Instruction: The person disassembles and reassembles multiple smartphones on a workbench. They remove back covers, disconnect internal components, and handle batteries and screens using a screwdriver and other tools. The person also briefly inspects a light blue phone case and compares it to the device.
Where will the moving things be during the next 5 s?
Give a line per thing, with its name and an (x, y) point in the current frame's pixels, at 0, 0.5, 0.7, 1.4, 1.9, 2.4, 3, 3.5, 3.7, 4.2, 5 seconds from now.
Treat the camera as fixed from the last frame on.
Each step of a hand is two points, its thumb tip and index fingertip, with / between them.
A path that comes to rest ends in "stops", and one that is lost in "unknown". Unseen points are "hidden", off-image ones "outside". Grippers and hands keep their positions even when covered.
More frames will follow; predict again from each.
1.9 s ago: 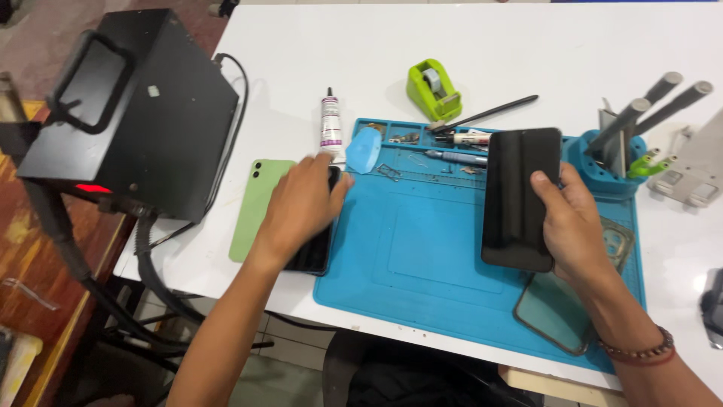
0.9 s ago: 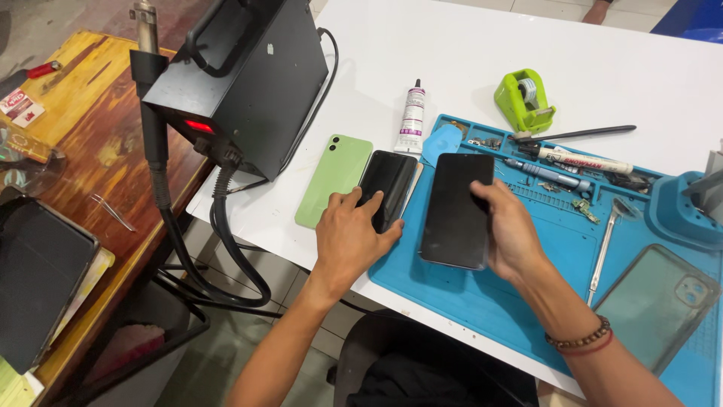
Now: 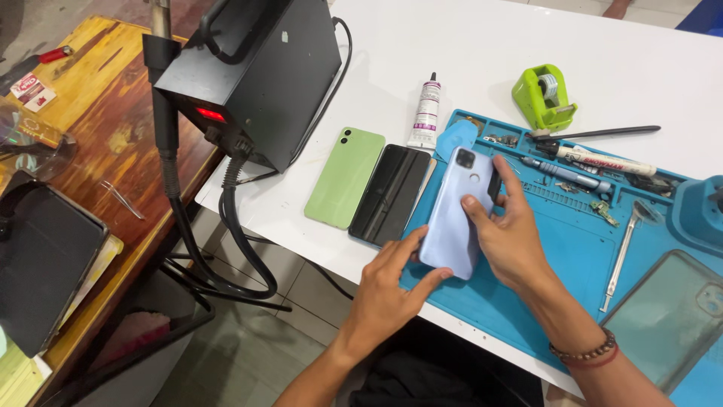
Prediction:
light blue smartphone: (461, 213) (446, 218) (444, 216) (438, 221) stops
green smartphone with printed screen film: (345, 177) (345, 177) (353, 172) (444, 177) (514, 183) (513, 184) (510, 182) (513, 181) (508, 184) (505, 187) (506, 190)
dark smartphone with blue frame: (390, 194) (390, 194) (390, 194) (390, 194) (395, 189) (402, 189) (344, 147) (339, 141) (325, 155) stops
phone screen panel with orange flex cable: hidden hidden hidden hidden hidden hidden (397, 200) (397, 200) (397, 200) (404, 195) (384, 163)
left hand: (452, 274)/(427, 225) (354, 200)/(309, 177) (355, 202)/(316, 179) (421, 219)/(422, 194) (414, 214)/(362, 176) (419, 225)/(373, 179) (362, 175)/(320, 134) (351, 169)/(324, 145) (365, 176)/(339, 151) (410, 212)/(374, 190) (381, 173)/(358, 147)
right hand: (464, 201)/(496, 158) (454, 212)/(487, 174) (452, 226)/(479, 185) (467, 201)/(444, 172) (557, 171)/(492, 156) (558, 169)/(493, 154) (555, 170)/(487, 154) (557, 169)/(490, 151) (552, 171)/(485, 157) stops

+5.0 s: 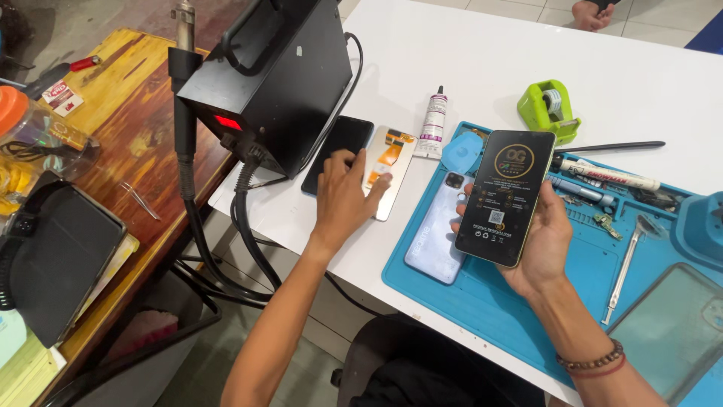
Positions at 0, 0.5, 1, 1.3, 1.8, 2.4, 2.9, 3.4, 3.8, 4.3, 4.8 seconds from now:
light blue smartphone: (439, 227) (439, 227) (439, 227) (446, 222) (442, 226) (442, 226) (442, 226) (453, 212) (413, 195) (376, 174) (368, 172)
green smartphone with printed screen film: (505, 198) (503, 197) (510, 193) (523, 187) (538, 189) (533, 185) (601, 168) (573, 175) (569, 179) (563, 180) (542, 182)
phone screen panel with orange flex cable: (386, 170) (373, 174) (373, 174) (373, 174) (377, 170) (393, 185) (491, 252) (487, 280) stops
left hand: (384, 179)/(361, 153) (352, 187)/(347, 162) (384, 212)/(376, 183) (465, 264)/(422, 209) (400, 198)/(367, 168) (388, 221)/(373, 190) (460, 259)/(462, 236) (474, 250)/(426, 198) (427, 226)/(393, 189) (389, 200)/(364, 172) (406, 189)/(395, 170)
right hand: (548, 180)/(486, 168) (546, 179)/(486, 167) (557, 179)/(496, 163) (575, 178)/(510, 156) (587, 181)/(520, 158) (584, 174)/(516, 153) (656, 181)/(586, 143) (627, 180)/(560, 138) (621, 178)/(554, 140) (617, 179)/(547, 144) (594, 177)/(527, 148)

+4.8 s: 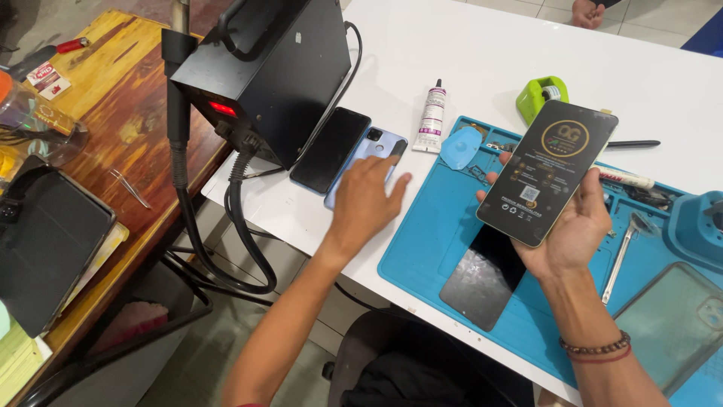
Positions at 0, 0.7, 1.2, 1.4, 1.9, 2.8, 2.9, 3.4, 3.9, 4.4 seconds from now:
green smartphone with printed screen film: (547, 173) (478, 173) (420, 185) (419, 185) (415, 186) (405, 187) (405, 187) hidden hidden hidden
phone screen panel with orange flex cable: (485, 275) (485, 275) (484, 269) (483, 269) (481, 270) (496, 219) (443, 201) (414, 191) (417, 194) (418, 196)
left hand: (407, 179)/(397, 160) (493, 218)/(454, 159) (432, 222)/(391, 172) (433, 222)/(390, 172) (432, 218)/(395, 168) (452, 237)/(458, 201) (420, 210)/(450, 191) (393, 190)/(391, 164) (400, 194)/(394, 169) (403, 190)/(398, 167)
right hand: (598, 170)/(531, 140) (549, 168)/(508, 153) (488, 202)/(496, 191) (486, 204)/(495, 193) (489, 206)/(499, 196) (534, 176)/(515, 167) (496, 187)/(481, 186) (443, 202)/(440, 182) (440, 206)/(440, 183) (442, 207)/(448, 180)

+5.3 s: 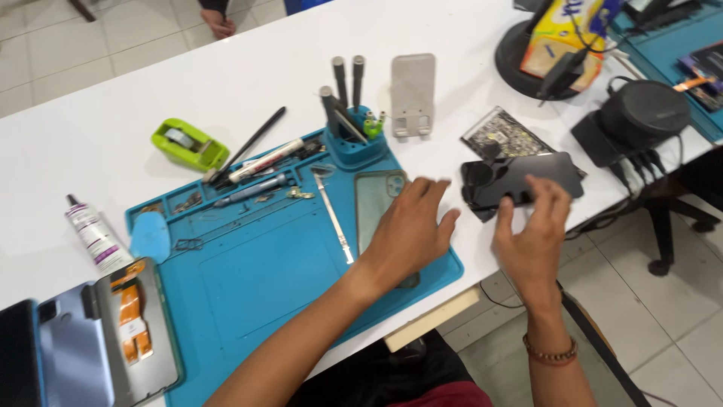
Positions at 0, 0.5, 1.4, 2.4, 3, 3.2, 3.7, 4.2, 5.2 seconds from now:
black smartphone: (522, 181) (510, 172) (241, 228) (239, 278) (240, 272) (239, 272) (240, 271) (236, 276) (258, 316)
black phone back cover: hidden hidden hidden hidden hidden hidden hidden (238, 275) (258, 316)
left hand: (455, 213)/(443, 180) (471, 183)/(454, 181) (183, 243)/(212, 226) (222, 279)/(225, 231) (259, 300)/(218, 220) (259, 292)/(215, 220) (268, 288)/(207, 224) (240, 290)/(232, 231) (267, 324)/(268, 280)
right hand: (504, 205)/(529, 180) (523, 185)/(564, 163) (267, 268)/(259, 225) (253, 250)/(240, 198) (253, 263)/(232, 202) (256, 271)/(238, 240) (262, 262)/(258, 261) (259, 227)/(257, 228) (301, 175)/(285, 167)

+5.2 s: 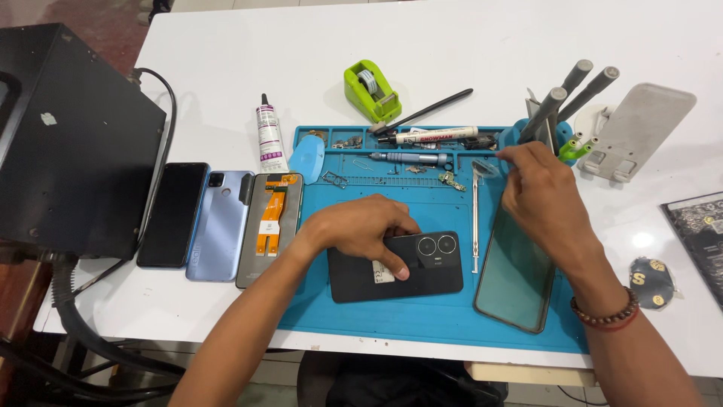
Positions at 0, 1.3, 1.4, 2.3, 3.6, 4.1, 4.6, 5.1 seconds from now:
black smartphone: (395, 267) (397, 199) (403, 181) (426, 204) (398, 220) (401, 234) (413, 231) (413, 231)
black phone back cover: (395, 267) (407, 203) (413, 185) (434, 210) (476, 213) (516, 174) (467, 200) (510, 247)
translucent phone case: (516, 271) (516, 271) (516, 271) (516, 271) (516, 271) (516, 271) (534, 258) (553, 267)
left hand: (403, 279)/(416, 241) (405, 206)/(421, 177) (394, 177)/(413, 150) (428, 220)/(418, 151) (412, 221)/(380, 184) (414, 234)/(370, 205) (445, 217)/(449, 200) (491, 258)/(480, 224)
right hand: (509, 167)/(500, 150) (439, 215)/(432, 169) (439, 207)/(447, 151) (436, 240)/(435, 173) (478, 197)/(489, 167) (519, 159)/(536, 123) (548, 230)/(571, 216) (547, 240)/(556, 211)

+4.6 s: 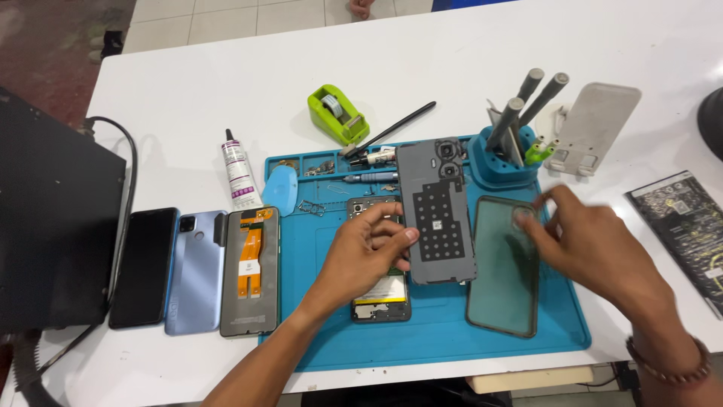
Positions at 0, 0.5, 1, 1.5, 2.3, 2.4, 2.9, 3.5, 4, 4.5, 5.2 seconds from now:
black phone back cover: (436, 211) (484, 251) (513, 248) (521, 262) stops
translucent phone case: (504, 266) (527, 272) (551, 250) hidden hidden hidden hidden hidden hidden hidden hidden
blue-gray precision screwdriver: (373, 176) (373, 176) (373, 176) (373, 176) (417, 169) (422, 191) (375, 193) (383, 198) (392, 208) (389, 214) (388, 198)
left hand: (414, 234)/(417, 216) (465, 269)/(451, 234) (484, 274)/(465, 241) (409, 267)/(343, 206) (375, 289)/(377, 204) (394, 258)/(381, 174) (391, 204)/(388, 176) (398, 216)/(387, 172) (398, 223)/(402, 178) (392, 211)/(398, 189) (400, 224)/(380, 166)
right hand: (515, 233)/(535, 216) (516, 242)/(521, 211) (533, 244)/(545, 208) (462, 215)/(462, 193) (427, 161)/(430, 141) (426, 173)/(427, 149) (420, 298)/(394, 200) (417, 290)/(402, 203) (415, 291)/(406, 207) (415, 292)/(406, 200) (414, 297)/(400, 198)

